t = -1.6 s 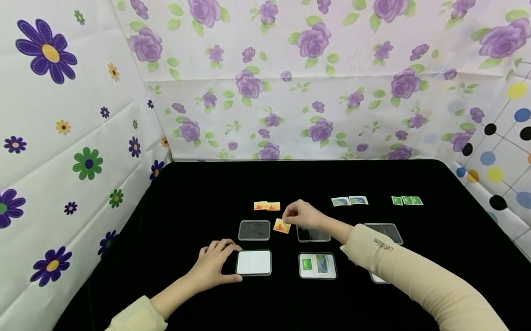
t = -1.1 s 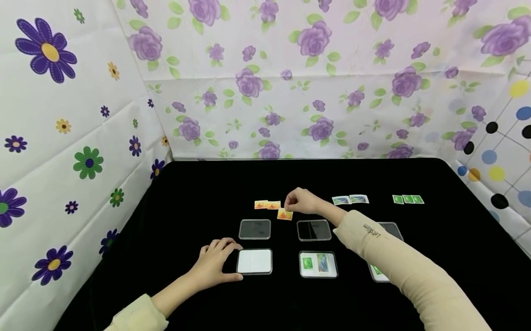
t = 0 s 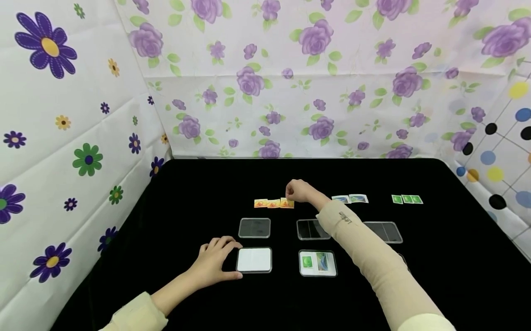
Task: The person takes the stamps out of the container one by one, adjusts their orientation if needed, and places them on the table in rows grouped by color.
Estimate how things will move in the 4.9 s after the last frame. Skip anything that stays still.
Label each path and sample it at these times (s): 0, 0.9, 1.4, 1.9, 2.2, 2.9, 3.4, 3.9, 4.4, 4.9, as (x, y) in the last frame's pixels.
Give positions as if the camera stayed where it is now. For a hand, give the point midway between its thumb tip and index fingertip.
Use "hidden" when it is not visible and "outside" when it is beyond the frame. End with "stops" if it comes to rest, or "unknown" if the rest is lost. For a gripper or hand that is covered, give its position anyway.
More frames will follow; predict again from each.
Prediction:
left hand: (239, 258) (240, 258) (240, 258) (240, 259) (241, 258) (241, 258) (243, 258) (251, 253) (265, 251) (280, 254)
right hand: (284, 198) (283, 198) (283, 198) (282, 198) (279, 198) (283, 198) (287, 199) (292, 199) (298, 200) (300, 212)

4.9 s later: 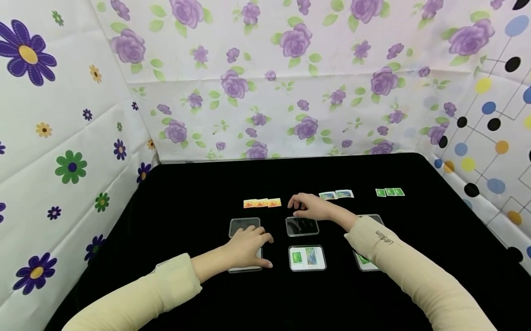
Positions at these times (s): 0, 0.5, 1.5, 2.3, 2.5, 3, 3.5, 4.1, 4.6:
left hand: (269, 251) (279, 252) (287, 255) stops
right hand: (288, 210) (290, 226) (297, 241) (297, 254) stops

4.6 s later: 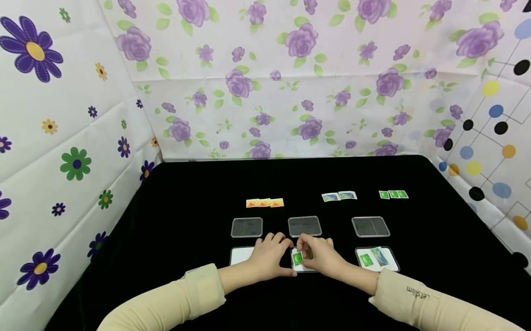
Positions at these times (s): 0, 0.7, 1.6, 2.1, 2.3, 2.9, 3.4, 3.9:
green stamp: (297, 258) (301, 256) (317, 239) (338, 222) (343, 218) (362, 204) (370, 192) (372, 189)
right hand: (298, 255) (301, 250) (318, 235) (338, 219) (343, 215) (361, 201) (367, 189) (369, 187)

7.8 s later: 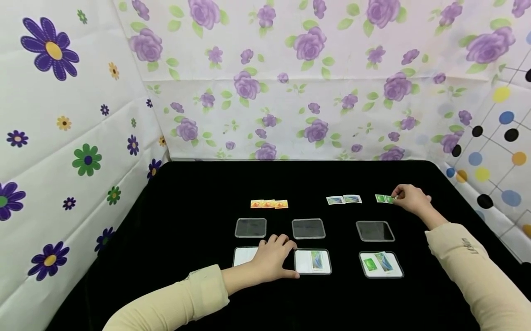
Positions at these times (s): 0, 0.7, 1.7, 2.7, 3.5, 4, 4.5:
right hand: (386, 198) (376, 201) (366, 213) (348, 225) (338, 235) (330, 242) (320, 248)

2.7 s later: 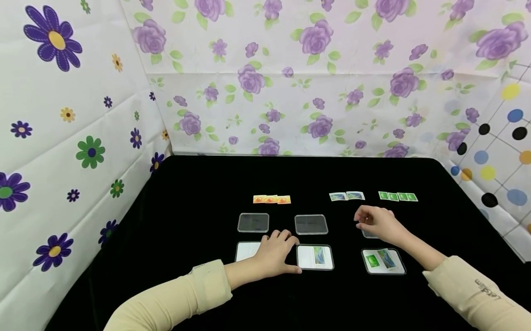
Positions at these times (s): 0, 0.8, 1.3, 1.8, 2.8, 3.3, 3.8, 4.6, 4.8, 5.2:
right hand: (352, 222) (341, 232) (333, 239) (323, 245) (318, 252) stops

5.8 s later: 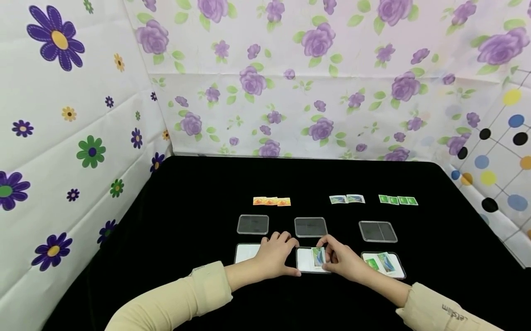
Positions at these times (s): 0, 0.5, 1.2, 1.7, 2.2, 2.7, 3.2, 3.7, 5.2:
blue landscape stamp: (319, 257) (319, 257) (319, 255) (321, 257) (323, 255) (327, 241) (327, 226) (327, 210) (322, 198)
right hand: (316, 254) (316, 252) (319, 255) (318, 253) (321, 249) (326, 236) (325, 222) (325, 206) (320, 193)

